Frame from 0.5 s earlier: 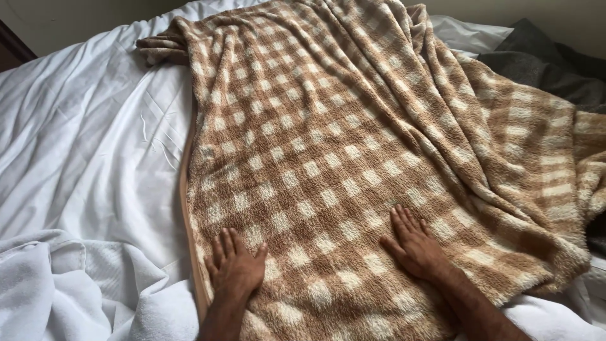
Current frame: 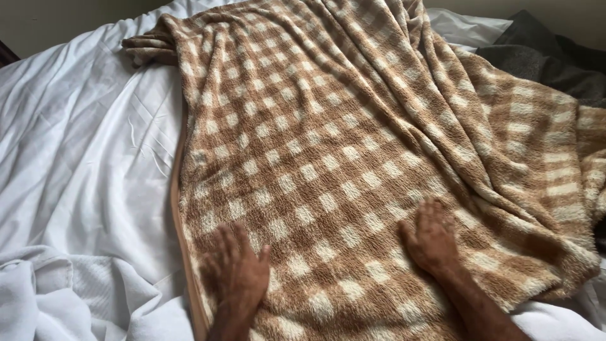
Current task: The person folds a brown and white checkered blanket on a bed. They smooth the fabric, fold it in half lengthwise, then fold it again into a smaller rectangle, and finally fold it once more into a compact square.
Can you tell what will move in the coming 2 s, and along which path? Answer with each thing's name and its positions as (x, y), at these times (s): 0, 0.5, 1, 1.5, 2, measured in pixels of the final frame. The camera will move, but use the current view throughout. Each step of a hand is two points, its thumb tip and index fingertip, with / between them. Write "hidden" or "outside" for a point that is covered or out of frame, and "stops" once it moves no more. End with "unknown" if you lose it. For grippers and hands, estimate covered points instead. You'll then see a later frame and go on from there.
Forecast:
left hand: (269, 249)/(234, 226) (287, 256)/(254, 232) (249, 250)/(205, 247) (169, 255)/(145, 268) (112, 272)/(119, 277)
right hand: (402, 221)/(428, 202) (388, 214)/(397, 186) (419, 191)/(429, 167) (455, 184)/(466, 183) (482, 153)/(493, 161)

